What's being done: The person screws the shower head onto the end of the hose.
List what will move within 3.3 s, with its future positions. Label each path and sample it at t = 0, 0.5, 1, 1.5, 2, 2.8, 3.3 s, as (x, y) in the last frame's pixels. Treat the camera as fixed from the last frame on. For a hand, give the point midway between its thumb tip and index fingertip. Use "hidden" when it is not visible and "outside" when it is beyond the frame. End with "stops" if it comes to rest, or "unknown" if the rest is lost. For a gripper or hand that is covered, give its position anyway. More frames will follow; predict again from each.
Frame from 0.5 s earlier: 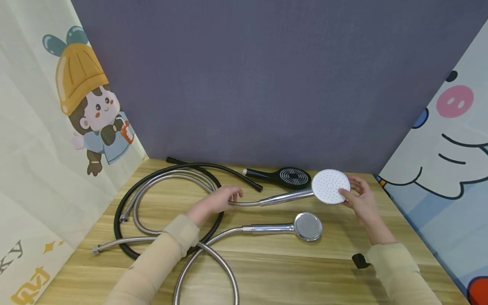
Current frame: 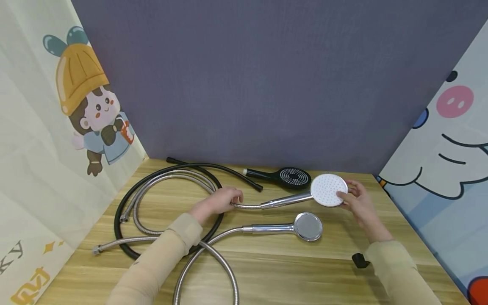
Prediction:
chrome shower head with white face: (315, 195) (314, 198) (314, 201) stops
left hand: (239, 206) (240, 207) (240, 208) (240, 208) (240, 208) (245, 197) (247, 185)
right hand: (344, 188) (342, 191) (338, 196) (337, 199) (341, 198) (337, 181) (324, 179)

